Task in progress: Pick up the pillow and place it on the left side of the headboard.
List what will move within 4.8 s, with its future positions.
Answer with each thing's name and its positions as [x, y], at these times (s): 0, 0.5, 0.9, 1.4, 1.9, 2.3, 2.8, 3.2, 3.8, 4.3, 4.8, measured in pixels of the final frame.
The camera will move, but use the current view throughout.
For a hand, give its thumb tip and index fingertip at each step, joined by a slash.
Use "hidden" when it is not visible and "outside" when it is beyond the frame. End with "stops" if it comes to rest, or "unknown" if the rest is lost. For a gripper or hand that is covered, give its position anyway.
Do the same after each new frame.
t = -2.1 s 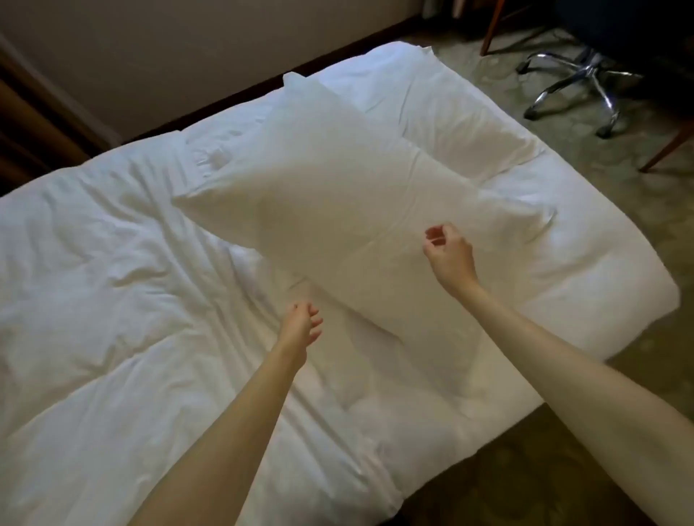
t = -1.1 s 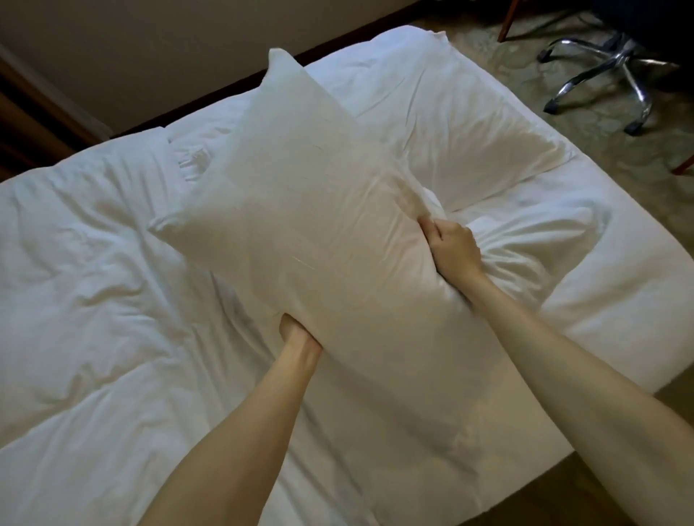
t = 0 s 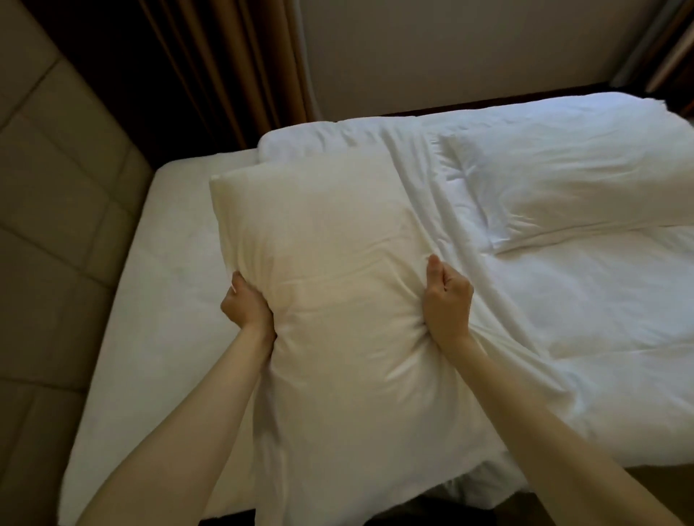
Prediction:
white pillow: [347, 323] [291, 348] [256, 317] [186, 259] [143, 188] [162, 207] [172, 204] [157, 211] [164, 201] [163, 179] [163, 179]
left hand: [235, 276]/[259, 284] [150, 326]/[166, 334] [102, 281]/[123, 282] [6, 169]/[21, 176] outside [4, 87]/outside [78, 182]/[65, 183] [32, 160]/[25, 162] [40, 179]/[44, 178] [71, 187]/[85, 187] [173, 223]/[182, 218]
right hand: [433, 257]/[441, 289] [331, 269]/[341, 297] [291, 236]/[298, 261] [187, 185]/[190, 206] [137, 127]/[135, 144] [163, 179]/[172, 167] [185, 199]/[192, 186] [185, 196]/[189, 183] [181, 192]/[174, 190] [189, 172]/[175, 167] [282, 207]/[268, 202]

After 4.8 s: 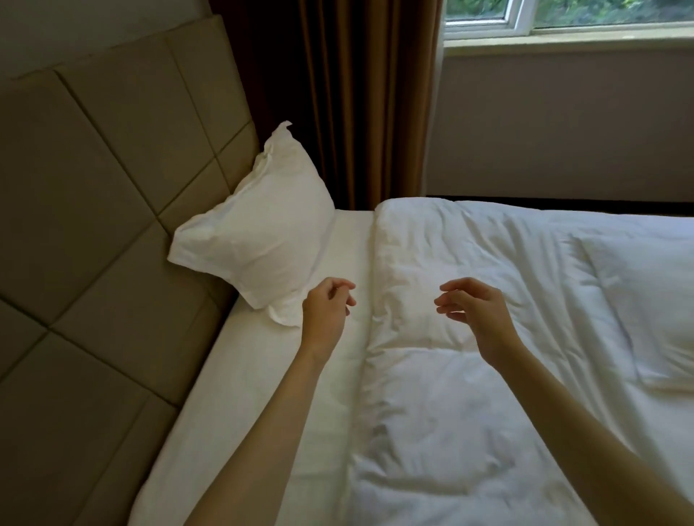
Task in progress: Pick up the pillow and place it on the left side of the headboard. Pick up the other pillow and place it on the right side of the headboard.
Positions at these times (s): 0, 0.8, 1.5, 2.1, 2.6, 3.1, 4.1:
white pillow: [653, 304] [653, 304] [653, 304] [653, 304] [653, 304] [653, 304] outside
left hand: [342, 291]/[355, 290] [438, 482]/[462, 492] outside outside outside outside outside
right hand: [451, 300]/[441, 293] outside outside outside outside outside outside

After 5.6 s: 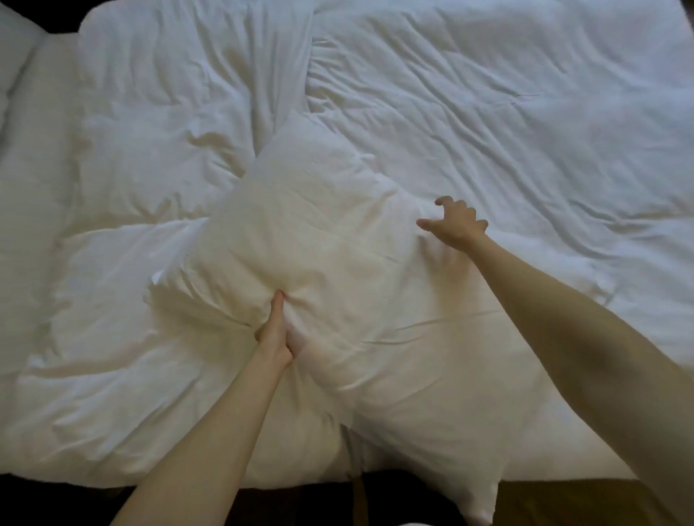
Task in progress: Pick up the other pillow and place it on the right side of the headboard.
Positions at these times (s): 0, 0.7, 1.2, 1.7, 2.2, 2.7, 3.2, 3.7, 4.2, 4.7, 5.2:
white pillow: [380, 304] [381, 309] [329, 267] [146, 261] [83, 275] outside outside outside outside outside outside
left hand: [287, 288]/[298, 308] [287, 286]/[286, 293] [118, 236]/[129, 235] outside outside outside outside outside outside outside outside
right hand: [420, 222]/[439, 206] [409, 221]/[427, 238] [317, 151]/[347, 184] outside outside outside outside outside outside outside outside

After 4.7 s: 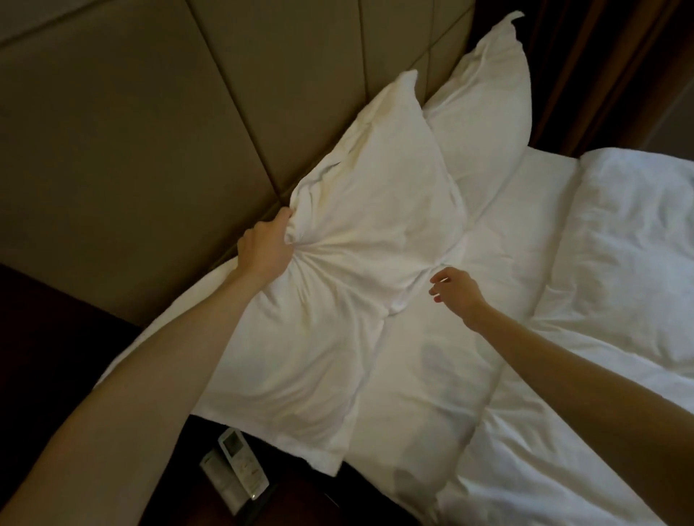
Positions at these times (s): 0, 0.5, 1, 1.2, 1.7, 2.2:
white pillow: [325, 277] [320, 278] [320, 285] [318, 288] [343, 261] [357, 239]
left hand: [287, 238]/[285, 221] [304, 285]/[273, 250] [281, 263]/[275, 248] [286, 273]/[271, 241] [360, 194]/[361, 161] [376, 179]/[375, 148]
right hand: [440, 290]/[430, 285] [426, 284]/[420, 278] [418, 294]/[413, 288] [424, 295]/[418, 290] [446, 254]/[445, 244] [433, 243]/[441, 228]

